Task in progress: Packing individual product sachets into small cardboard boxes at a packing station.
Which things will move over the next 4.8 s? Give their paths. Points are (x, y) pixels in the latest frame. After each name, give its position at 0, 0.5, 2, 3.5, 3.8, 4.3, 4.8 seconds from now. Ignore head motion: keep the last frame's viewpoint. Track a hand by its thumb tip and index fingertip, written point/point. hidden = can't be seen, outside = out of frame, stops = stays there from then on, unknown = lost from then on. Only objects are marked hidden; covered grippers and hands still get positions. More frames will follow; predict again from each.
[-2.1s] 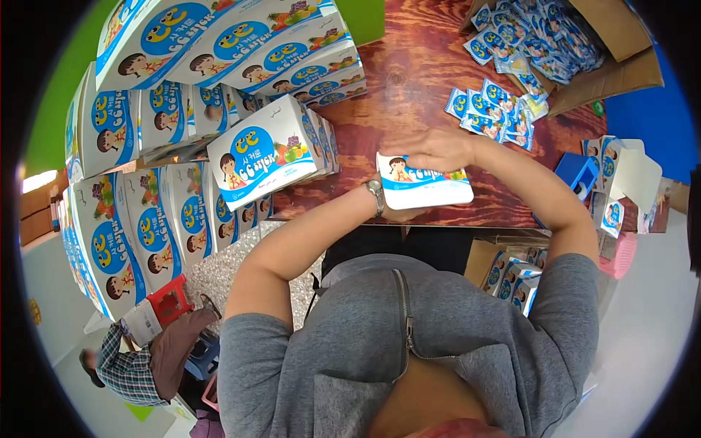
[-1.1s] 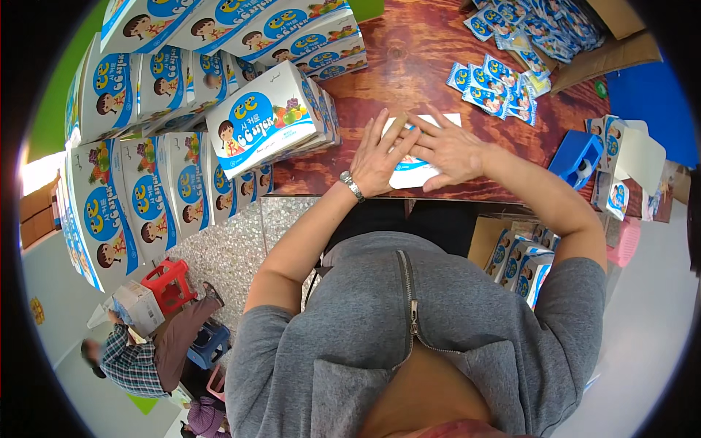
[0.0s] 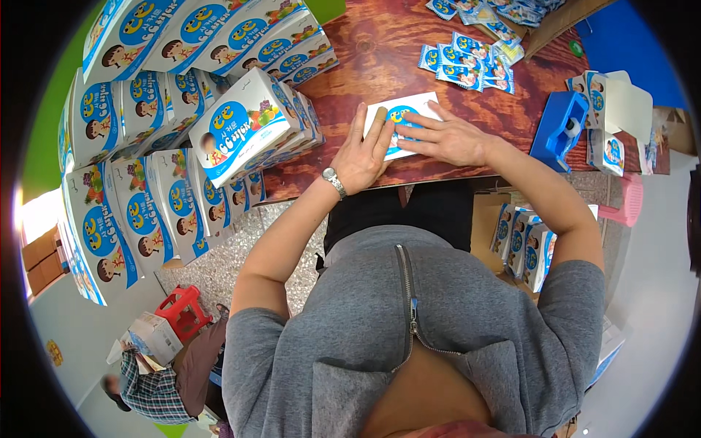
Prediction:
left hand: (388, 161)/(388, 120) (390, 161)/(399, 128) (398, 151)/(407, 127) (405, 150)/(411, 138) (401, 152)/(407, 132) (402, 153)/(413, 142) (408, 156)/(415, 144)
right hand: (427, 153)/(399, 139) (432, 152)/(403, 136) (422, 153)/(408, 138) (468, 145)/(468, 147) (414, 143)/(413, 139) (413, 152)/(422, 140) (414, 155)/(422, 140)

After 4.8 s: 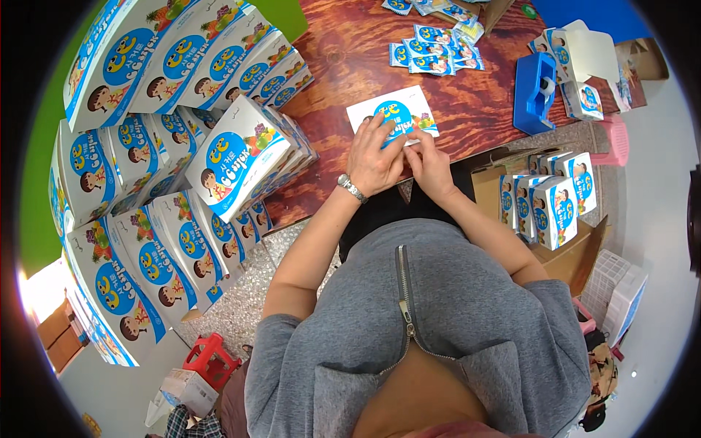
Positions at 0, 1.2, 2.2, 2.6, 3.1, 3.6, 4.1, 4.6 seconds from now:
white and blue printed product box: (393, 119) (451, 98) (598, 91) (589, 98) (592, 86) stops
left hand: (401, 152)/(404, 139) (381, 153)/(377, 131) (381, 159)/(383, 142) (384, 158)/(387, 143) (387, 160)/(389, 143) (392, 157)/(391, 140) (396, 162)/(395, 146) (399, 78)/(348, 44)
right hand: (405, 149)/(410, 133) (487, 128)/(448, 76) (604, 110)/(607, 94) (603, 101)/(599, 104) (619, 62)/(621, 61) unknown

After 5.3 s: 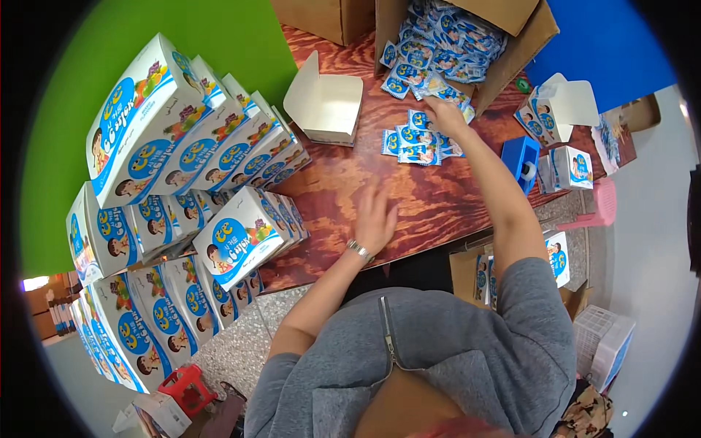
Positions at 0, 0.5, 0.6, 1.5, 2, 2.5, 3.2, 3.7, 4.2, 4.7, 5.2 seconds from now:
stack of blue and white sachets: (418, 119) (412, 124) (408, 148) (445, 148) (398, 196) (407, 208) (398, 216) (398, 215) (398, 215) (398, 215) (395, 206)
left hand: (392, 206)/(383, 182) (411, 196)/(409, 172) (411, 197)/(408, 173) (386, 208)/(383, 191) (401, 207)/(378, 170) (396, 216)/(397, 201) (389, 223)/(387, 209) (390, 223)/(386, 210) unknown
right hand: (420, 114)/(418, 100) (418, 134)/(414, 118) (412, 153)/(405, 132) (445, 155)/(439, 137) (411, 198)/(398, 172) (450, 158)/(445, 134) (410, 156)/(394, 133) (414, 144)/(404, 114) (444, 152)/(447, 130) (447, 167)/(427, 151) (391, 189)/(375, 160)

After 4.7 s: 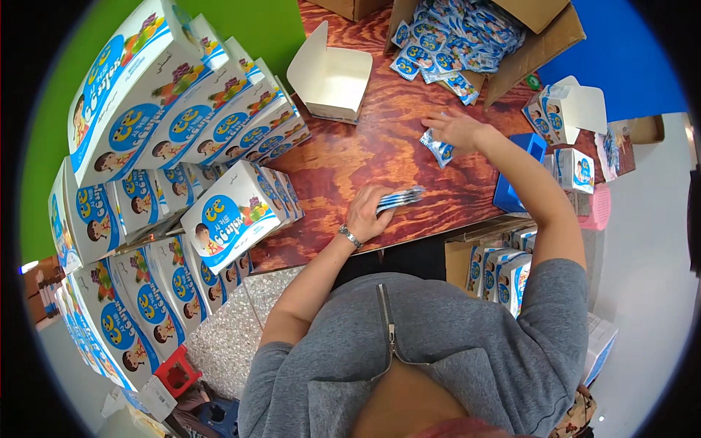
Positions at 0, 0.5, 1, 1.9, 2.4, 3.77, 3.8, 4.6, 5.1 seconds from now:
stack of blue and white sachets: (400, 198) (398, 189) (386, 186) (391, 201) (390, 205) (395, 202) (395, 201) (396, 202) (388, 199)
left hand: (392, 206)/(389, 191) (392, 198)/(389, 184) (393, 195)/(385, 170) (386, 216)/(388, 198) (385, 221)/(385, 202) (390, 219)/(392, 200) (389, 219)/(391, 201) (389, 219)/(393, 199) (387, 210)/(377, 181)
right hand: (453, 154)/(434, 135) (395, 170)/(380, 139) (386, 166)/(383, 162) (417, 132)/(415, 105) (442, 146)/(455, 133) (425, 128)/(417, 101) (426, 133)/(417, 105) (391, 137)/(372, 129) (386, 195)/(372, 160)

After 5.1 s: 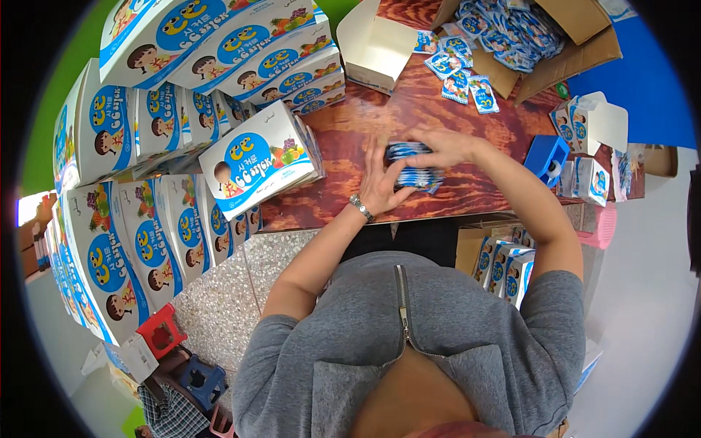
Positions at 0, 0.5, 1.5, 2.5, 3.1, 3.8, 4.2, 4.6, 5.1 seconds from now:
stack of blue and white sachets: (416, 172) (407, 164) (364, 53) (379, 67) stops
stack of blue and white sachets: (483, 95) (483, 95) (483, 95) (482, 79) (468, 98) (440, 56) (434, 51) (463, 49) (424, 117)
left hand: (413, 184)/(409, 151) (409, 184)/(397, 133) (386, 102)/(391, 93) (409, 131)/(417, 113) (406, 155)/(415, 140) (408, 155)/(414, 142) (408, 157)/(416, 145) (408, 158)/(414, 148) (423, 136)/(410, 99)
right hand: (414, 168)/(404, 132) (418, 188)/(405, 138) (376, 75)/(376, 42) (472, 83)/(475, 87) (459, 95)/(476, 88) (446, 82)/(434, 56) (426, 68)/(423, 50) (449, 50)/(472, 37) (431, 136)/(428, 109)

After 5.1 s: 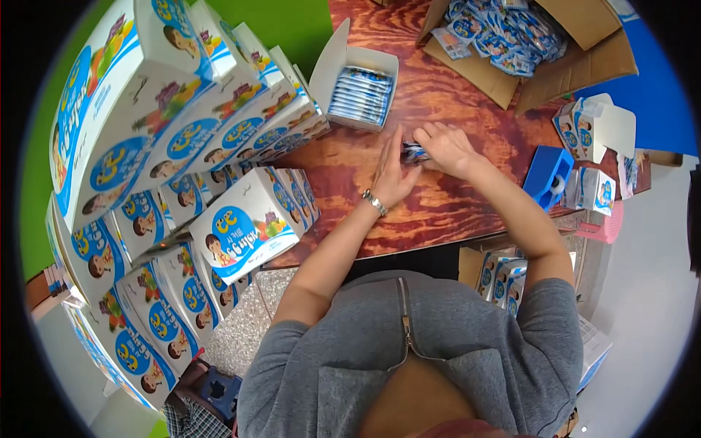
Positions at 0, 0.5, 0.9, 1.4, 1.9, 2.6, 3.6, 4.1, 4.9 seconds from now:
stack of blue and white sachets: (414, 152) (416, 174) (419, 182) (422, 181) (413, 214) (414, 219) (416, 218) (416, 218) (408, 221)
handful of blue and white sachets: hidden hidden hidden hidden hidden (462, 108) (462, 107) (452, 96) (407, 153)
left hand: (416, 165)/(399, 128) (417, 182)/(405, 146) (413, 192)/(407, 179) (416, 191)/(413, 178) (407, 220)/(408, 208) (403, 223)/(410, 210) (404, 224)/(413, 211) (404, 224)/(412, 211) (399, 224)/(402, 212)
right hand: (425, 162)/(420, 135) (426, 182)/(417, 153) (519, 35)/(515, 5) (497, 62)/(486, 49) (442, 158)/(424, 138) (456, 122)/(468, 103) (455, 129)/(463, 110) (441, 92)/(456, 76) (413, 167)/(413, 129)

